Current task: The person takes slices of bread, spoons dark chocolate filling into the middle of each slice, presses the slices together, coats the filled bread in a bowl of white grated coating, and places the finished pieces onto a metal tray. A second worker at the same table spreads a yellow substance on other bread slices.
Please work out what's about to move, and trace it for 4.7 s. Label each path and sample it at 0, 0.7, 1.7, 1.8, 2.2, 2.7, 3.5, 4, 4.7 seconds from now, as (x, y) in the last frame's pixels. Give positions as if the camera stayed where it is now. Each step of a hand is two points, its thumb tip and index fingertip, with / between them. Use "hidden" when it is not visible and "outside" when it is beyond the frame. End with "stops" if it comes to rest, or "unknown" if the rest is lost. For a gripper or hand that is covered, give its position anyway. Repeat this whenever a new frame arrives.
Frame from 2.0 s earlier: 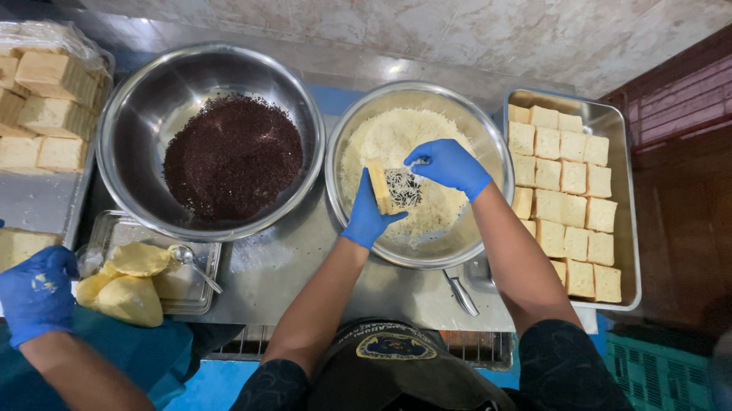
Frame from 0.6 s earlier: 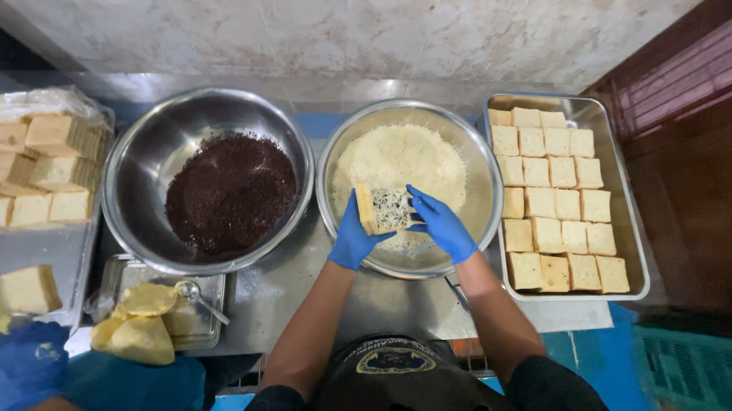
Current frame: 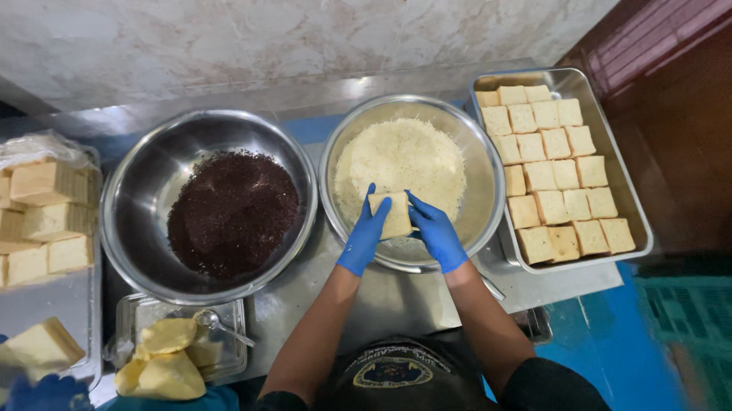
folded thick bread slice: (391, 213) (513, 140) (397, 201) (418, 178) (511, 82) (482, 98) (479, 100) (494, 92) (494, 92)
folded thick bread slice: (41, 347) (41, 347) (41, 347) (41, 347) (41, 347) (41, 347) (41, 347) (41, 347) (146, 320)
left hand: (387, 202)/(373, 185) (438, 175)/(426, 161) (370, 210)/(368, 204) (387, 192)/(383, 186) (467, 105)/(456, 100) (415, 140)/(410, 132) (411, 152)/(409, 141) (240, 277)/(251, 252) (183, 305)/(196, 271)
right hand: (412, 208)/(406, 194) (511, 148)/(505, 136) (424, 178)/(403, 163) (437, 170)/(418, 157) (502, 94)/(488, 89) (473, 100)/(468, 99) (469, 105)/(466, 92) (446, 127)/(442, 116) (244, 272)/(228, 261)

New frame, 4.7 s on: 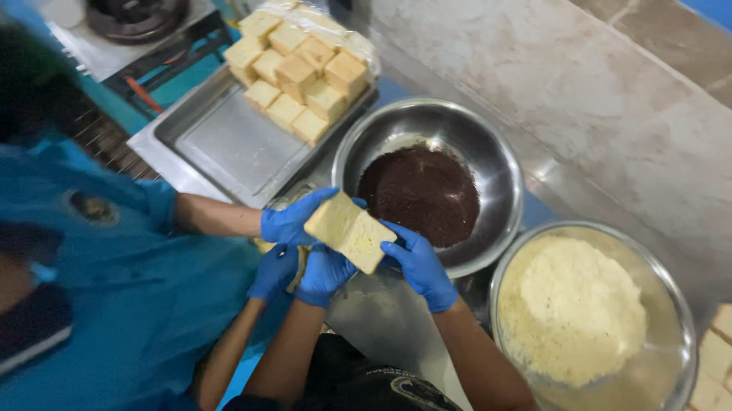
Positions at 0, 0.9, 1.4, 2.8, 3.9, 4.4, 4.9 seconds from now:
folded thick bread slice: (350, 232) (355, 241) (387, 229) (403, 213) (409, 216) (381, 202) (392, 209)
small metal chocolate spoon: hidden hidden hidden (408, 209) (415, 206) (420, 218) (424, 230)
left hand: (328, 223)/(352, 208) (361, 247)/(358, 225) (362, 207)/(388, 207) (377, 193)/(409, 195) (383, 194)/(413, 197) (356, 186)/(380, 184) (365, 190)/(391, 190)
right hand: (384, 244)/(378, 224) (397, 242)/(401, 223) (395, 243)/(392, 242) (420, 214)/(410, 208) (424, 200)/(412, 194) (398, 243)/(394, 231) (425, 229)/(419, 225)

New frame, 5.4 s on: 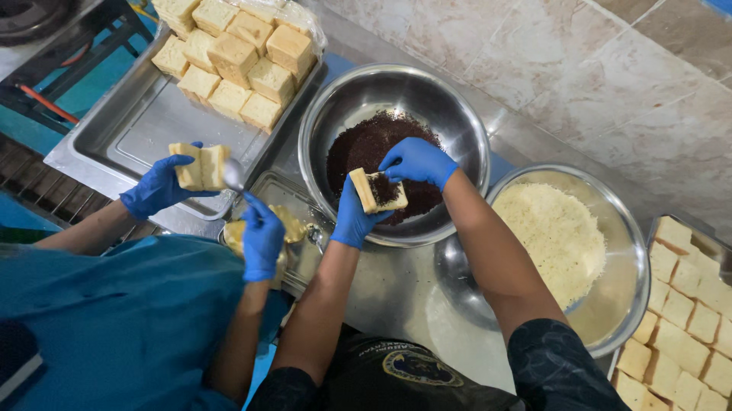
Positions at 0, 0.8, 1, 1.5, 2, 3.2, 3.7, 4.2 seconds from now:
folded thick bread slice: (377, 191) (354, 189) (330, 190) (389, 208) (445, 239) (487, 250) (493, 252) (495, 254)
small metal cheese spoon: hidden hidden hidden hidden (462, 281) (513, 252) (522, 249) (524, 249)
left hand: (350, 172)/(378, 171) (359, 194)/(352, 175) (354, 206)/(338, 181) (405, 222)/(392, 196) (458, 262)/(449, 226) (475, 223)/(499, 235) stops
right hand: (388, 175)/(381, 170) (405, 176)/(397, 154) (473, 213)/(477, 200) (478, 285)/(475, 270) (465, 292)/(461, 271) (515, 260)/(513, 248) (520, 255)/(516, 245) (525, 253)/(523, 244)

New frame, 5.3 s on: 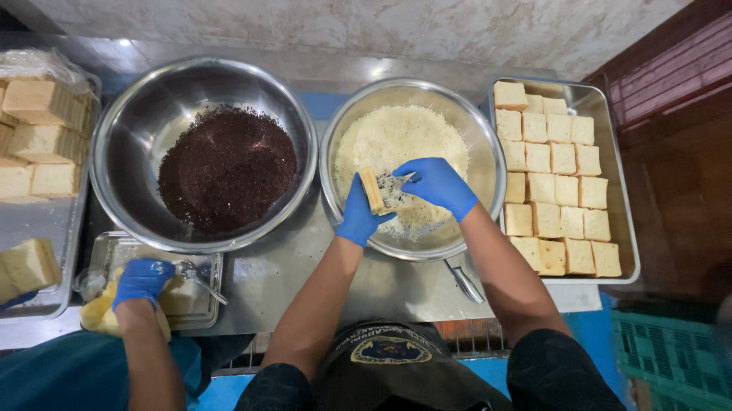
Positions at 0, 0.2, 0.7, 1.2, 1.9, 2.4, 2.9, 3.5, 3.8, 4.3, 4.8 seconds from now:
folded thick bread slice: (383, 191) (367, 193) (364, 194) (386, 198) (518, 145) (561, 94) (533, 103) (543, 98) stops
folded thick bread slice: (29, 268) (29, 268) (29, 268) (29, 268) (29, 268) (29, 268) (29, 268) (29, 268) (29, 268) (29, 268) (210, 243)
small metal cheese spoon: (401, 178) (414, 189) hidden hidden hidden hidden hidden hidden hidden hidden hidden
left hand: (355, 173)/(378, 172) (339, 176)/(363, 172) (342, 174)/(365, 178) (375, 181)/(374, 181) (466, 147)/(465, 141) (447, 141)/(439, 129) (438, 158)/(430, 148) (385, 180)/(385, 164) (244, 243)/(253, 221) (163, 277)/(174, 251) (243, 240)/(229, 218)
right hand: (408, 185)/(400, 173) (409, 192)/(405, 184) (387, 197)/(387, 182) (394, 203)/(398, 190) (493, 160)/(486, 146) (534, 105)/(525, 101) (506, 112)/(499, 108) (530, 94)/(524, 91) (509, 115)/(505, 109) (243, 222)/(231, 203) (249, 220)/(235, 201)

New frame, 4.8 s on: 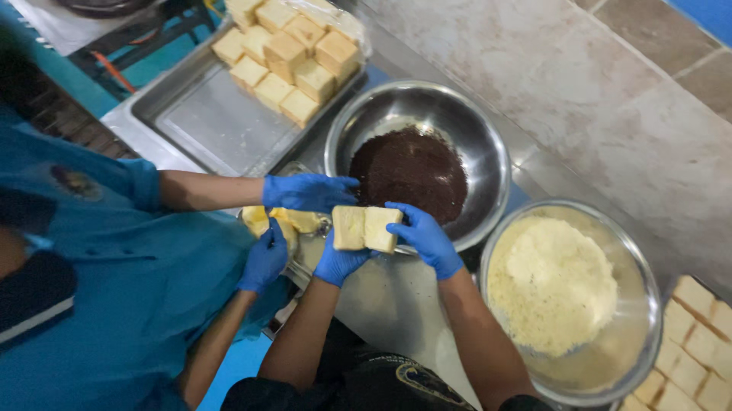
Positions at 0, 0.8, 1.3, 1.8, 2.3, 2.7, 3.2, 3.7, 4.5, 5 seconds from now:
folded thick bread slice: (366, 228) (355, 200) (374, 195) (400, 196) (396, 197) (393, 193) (375, 177) (389, 188) (407, 187) (405, 194)
left hand: (370, 237)/(369, 211) (360, 232)/(350, 206) (365, 199)/(379, 193) (379, 185)/(406, 185) (373, 189)/(397, 188) (364, 190)/(388, 187) (376, 216)/(365, 190) (392, 218)/(392, 200) (394, 205)/(399, 198) (381, 195)/(399, 194)
right hand: (388, 226)/(385, 204) (374, 229)/(375, 214) (391, 228)/(384, 224) (416, 185)/(411, 181) (415, 201)/(403, 193) (413, 193)/(398, 184) (380, 232)/(374, 221) (417, 201)/(411, 198) (411, 200)/(400, 195) (414, 188)/(403, 181)

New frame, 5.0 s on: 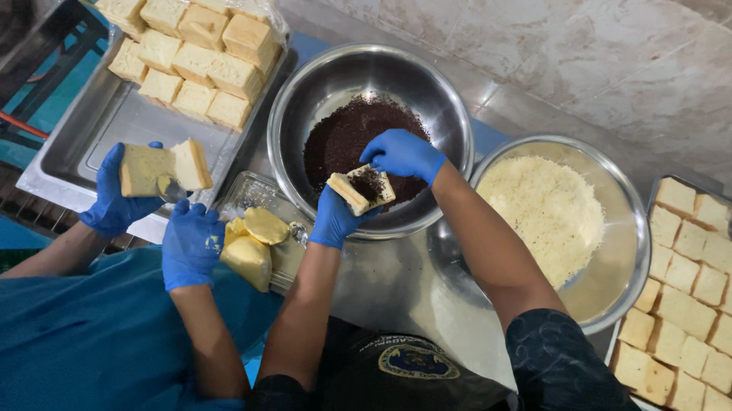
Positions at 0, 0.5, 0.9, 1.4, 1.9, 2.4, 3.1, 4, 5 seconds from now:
folded thick bread slice: (360, 190) (341, 186) (408, 213) (444, 238) (470, 249) (486, 251) (491, 259) (497, 246) (480, 249)
small metal cheese spoon: hidden hidden hidden (478, 273) (500, 265) (530, 254) (522, 251) (535, 242) hidden
left hand: (349, 178)/(366, 172) (366, 211)/(353, 188) (419, 229)/(418, 210) (460, 263)/(460, 234) (476, 267)/(477, 239) (474, 233)/(493, 234) (481, 232)/(500, 237) (486, 222)/(503, 223) (471, 229)/(480, 229)
right hand: (380, 163)/(367, 159) (498, 228)/(496, 213) (500, 281)/(500, 268) (485, 285)/(481, 273) (475, 284)/(474, 272) (533, 267)/(529, 254) (520, 255)/(513, 248) (530, 247)/(527, 237) (505, 252)/(506, 235)

